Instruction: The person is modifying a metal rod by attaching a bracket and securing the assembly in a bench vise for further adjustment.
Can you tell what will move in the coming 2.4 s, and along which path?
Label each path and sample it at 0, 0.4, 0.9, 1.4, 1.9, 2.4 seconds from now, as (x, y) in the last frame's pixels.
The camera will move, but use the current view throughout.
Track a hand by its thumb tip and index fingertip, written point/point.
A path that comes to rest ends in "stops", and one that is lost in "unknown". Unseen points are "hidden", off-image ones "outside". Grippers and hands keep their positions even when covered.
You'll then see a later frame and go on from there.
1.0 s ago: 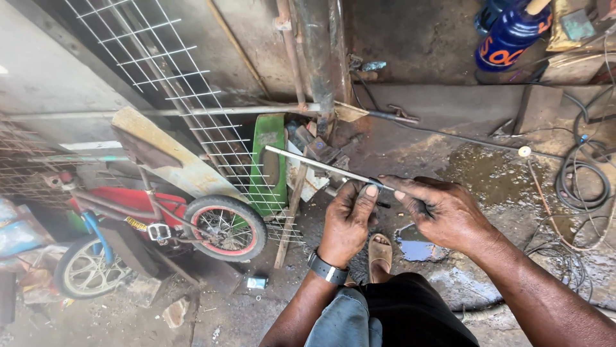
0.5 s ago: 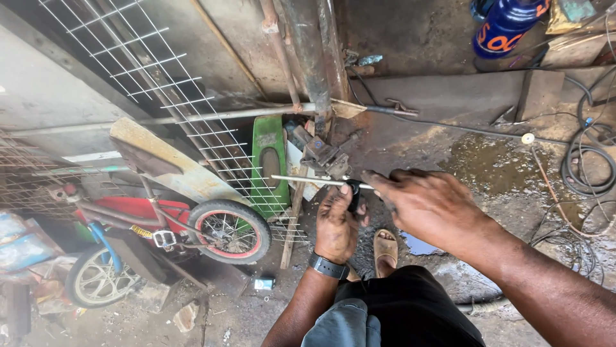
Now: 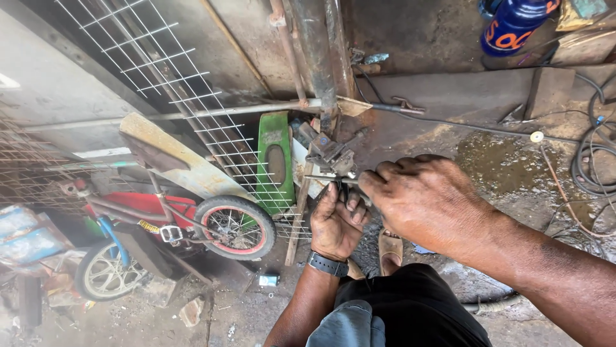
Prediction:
silver metal rod: (342, 179) (348, 195) (374, 209) (381, 189) (370, 177) (381, 165)
small black metal bracket: (342, 191) (345, 201) (361, 220) (371, 217) (372, 204) (388, 189)
left hand: (334, 186)/(343, 199) (341, 195)/(356, 190) (357, 220)/(361, 203) (370, 220)/(372, 216) (369, 209)/(370, 202) (384, 196)/(382, 195)
right hand: (383, 198)/(380, 190) (381, 216)/(383, 218) (420, 235)/(401, 210) (384, 201)/(374, 178) (372, 205)/(370, 192) (394, 187)/(384, 181)

